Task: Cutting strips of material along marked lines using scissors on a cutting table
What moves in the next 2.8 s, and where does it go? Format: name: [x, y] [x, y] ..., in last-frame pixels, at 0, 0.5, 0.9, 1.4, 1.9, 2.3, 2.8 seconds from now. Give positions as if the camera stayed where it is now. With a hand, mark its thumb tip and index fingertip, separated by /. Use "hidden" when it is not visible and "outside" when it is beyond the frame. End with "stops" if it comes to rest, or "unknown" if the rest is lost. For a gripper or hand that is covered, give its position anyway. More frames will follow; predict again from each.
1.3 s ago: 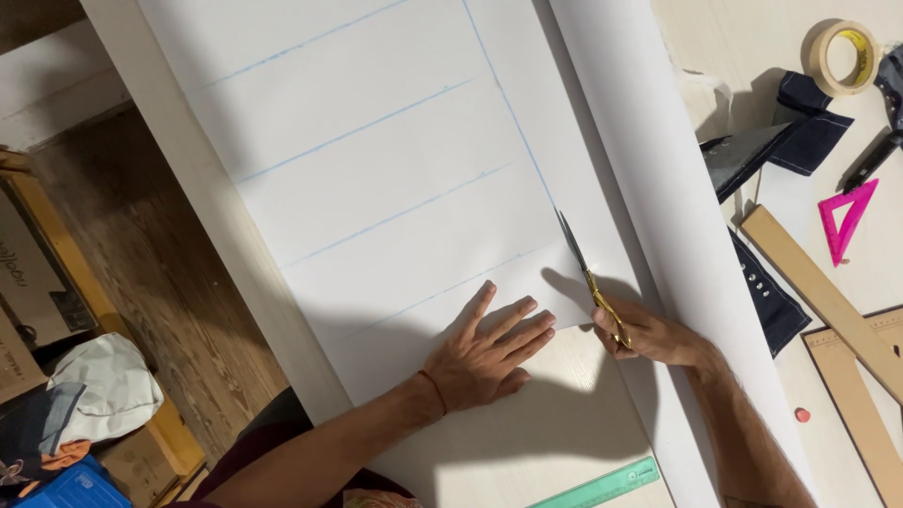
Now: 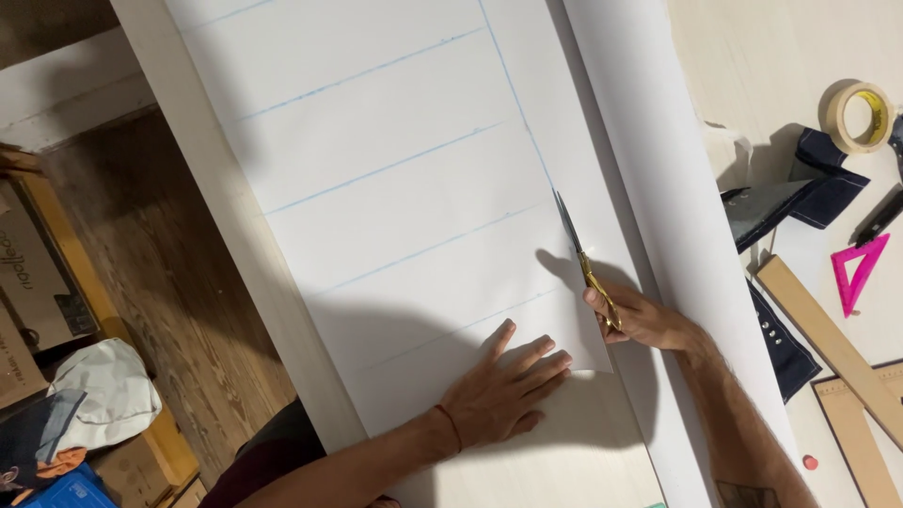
gold-handled scissors: [586, 264] [576, 239] [569, 218] [559, 193] [548, 163] [536, 137] [521, 102]
left hand: [545, 418]/[567, 370] [544, 416]/[568, 368] [542, 416]/[570, 370] [543, 418]/[569, 368] [539, 418]/[567, 371] [548, 389]/[561, 374] [545, 383]/[562, 362]
right hand: [587, 294]/[612, 317] [577, 273]/[599, 293] [567, 249]/[596, 270] [558, 224]/[586, 256] [545, 194]/[574, 225] [532, 168]/[565, 204] [514, 130]/[549, 167]

